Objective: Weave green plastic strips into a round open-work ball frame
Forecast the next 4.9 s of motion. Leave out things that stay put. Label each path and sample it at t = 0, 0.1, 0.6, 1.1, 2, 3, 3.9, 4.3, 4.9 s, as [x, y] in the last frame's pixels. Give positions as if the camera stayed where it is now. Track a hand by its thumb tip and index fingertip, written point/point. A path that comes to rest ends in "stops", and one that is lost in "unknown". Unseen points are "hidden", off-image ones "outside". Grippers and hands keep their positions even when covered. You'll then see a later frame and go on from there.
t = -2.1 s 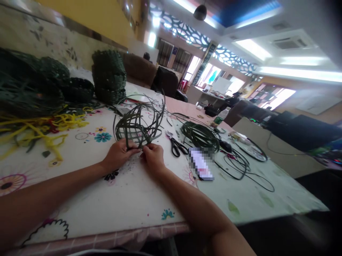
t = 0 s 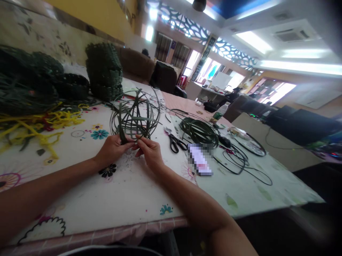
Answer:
left hand: [136, 142]/[135, 143] [134, 142]/[133, 142] [130, 137]/[127, 141] [133, 140]/[130, 142] [134, 138]/[132, 141] [138, 143]/[135, 146] [134, 139]/[132, 143] [135, 144]/[134, 145] [133, 136]/[132, 142]
right hand: [138, 140]/[134, 137] [137, 142]/[134, 138] [138, 143]/[134, 143] [140, 141]/[143, 137] [136, 141]/[137, 142] [140, 140]/[138, 143] [137, 142]/[133, 142] [133, 151]/[130, 137] [142, 145]/[138, 145]

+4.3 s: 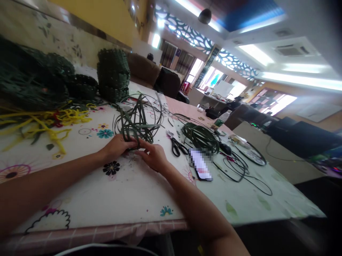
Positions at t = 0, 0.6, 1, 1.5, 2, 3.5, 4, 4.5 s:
green open-work woven strip frame: [137, 125] [141, 125] [138, 125] [139, 127] [139, 128] [135, 133] stops
left hand: [140, 144]/[139, 145] [139, 137]/[137, 143] [135, 133]/[134, 141] [135, 141]/[132, 144] [128, 140]/[129, 145] [123, 139]/[119, 140] unknown
right hand: [137, 152]/[135, 137] [146, 146]/[143, 146] [143, 144]/[144, 149] [138, 151]/[138, 155] [138, 148]/[138, 154] [133, 154]/[132, 159] stops

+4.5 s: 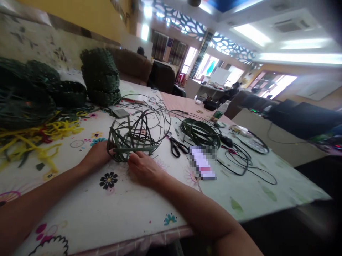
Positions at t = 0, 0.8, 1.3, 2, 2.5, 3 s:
green open-work woven strip frame: [132, 139] [118, 149] [113, 157] [117, 148] [138, 130] [136, 132]
left hand: [118, 150]/[117, 152] [102, 139]/[103, 137] [107, 146]/[110, 144] [110, 139]/[113, 139] [109, 139]/[110, 132] [124, 144]/[124, 135]
right hand: [130, 164]/[131, 167] [125, 174]/[128, 179] [127, 179]/[132, 184] [135, 164]/[136, 171] [153, 144]/[154, 147] [146, 147]/[148, 149]

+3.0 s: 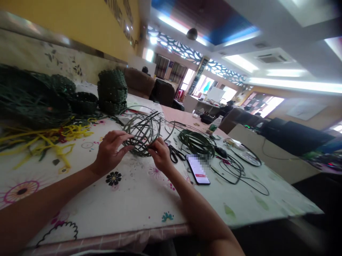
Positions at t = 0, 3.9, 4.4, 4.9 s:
green open-work woven strip frame: [143, 135] [152, 137] stops
left hand: [133, 144]/[134, 137] [153, 154]/[155, 154] [154, 154]/[154, 150] [154, 156]/[157, 151]

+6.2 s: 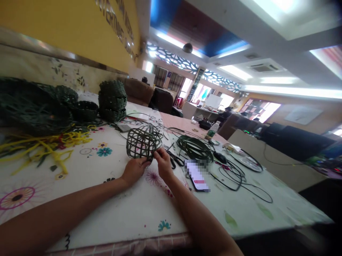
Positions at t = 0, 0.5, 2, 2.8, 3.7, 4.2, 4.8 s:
green open-work woven strip frame: [143, 144] [151, 141] [139, 142] [137, 140] [136, 140] [140, 142] [139, 141]
left hand: [150, 162]/[150, 167] [135, 139]/[136, 133] [138, 163]/[135, 163] [134, 156]/[134, 153] [134, 156]/[135, 153] [140, 161]/[138, 158] [137, 158]/[135, 156]
right hand: [154, 152]/[155, 155] [166, 146]/[166, 147] [142, 162]/[143, 168] [152, 154]/[151, 158] [146, 157]/[144, 154] [148, 155]/[146, 157] [145, 157]/[145, 157]

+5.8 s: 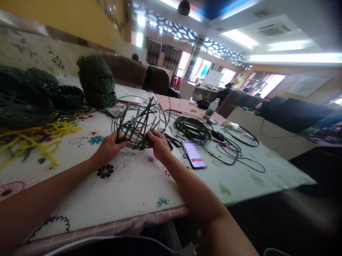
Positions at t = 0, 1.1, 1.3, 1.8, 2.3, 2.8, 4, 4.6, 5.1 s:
green open-work woven strip frame: [137, 128] [136, 128] [133, 129] [134, 130] [137, 131] [138, 132] [134, 130] [132, 132] [131, 130]
left hand: [131, 143]/[130, 141] [134, 143]/[130, 143] [133, 142]/[130, 141] [133, 144]/[130, 143] [135, 148]/[132, 147] [136, 149]/[135, 146] [132, 141]/[129, 140] [130, 141]/[127, 145] [130, 138]/[126, 144]
right hand: [146, 131]/[147, 136] [141, 138]/[141, 138] [146, 138]/[144, 140] [143, 143]/[145, 144] [143, 142]/[147, 144] [142, 144]/[149, 143] [142, 143]/[146, 144] [135, 151]/[137, 153] [140, 146]/[141, 148]

